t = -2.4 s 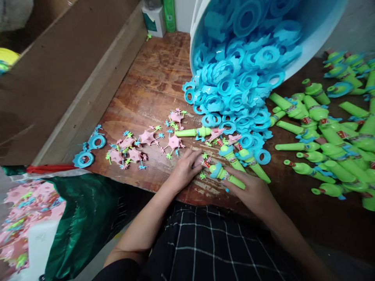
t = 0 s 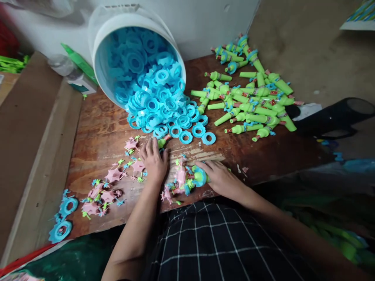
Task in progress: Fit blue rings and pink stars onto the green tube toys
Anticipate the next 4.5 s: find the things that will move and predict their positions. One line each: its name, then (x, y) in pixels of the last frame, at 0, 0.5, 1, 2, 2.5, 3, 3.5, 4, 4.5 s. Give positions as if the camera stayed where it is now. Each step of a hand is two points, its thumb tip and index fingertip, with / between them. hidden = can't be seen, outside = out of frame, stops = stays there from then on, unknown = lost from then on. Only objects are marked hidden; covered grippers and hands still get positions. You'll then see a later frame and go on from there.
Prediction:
green tube toy: (162, 144) (160, 143) (161, 143) (200, 157) (191, 165) (192, 165) (198, 168) stops
blue plastic ring: hidden hidden hidden (183, 141) (173, 157) (183, 162) (188, 168) (193, 168) (190, 169)
pink plastic star: (138, 166) (138, 166) (138, 166) (138, 166) (138, 166) (141, 171) (166, 176) (173, 169) (173, 168)
left hand: (166, 148)/(155, 138) (166, 149)/(154, 138) (161, 147)/(155, 136) (180, 138)/(179, 128) (171, 150)/(160, 141) (137, 169)/(139, 156) (158, 168)/(144, 158) (176, 171)/(173, 163) (175, 170)/(173, 161)

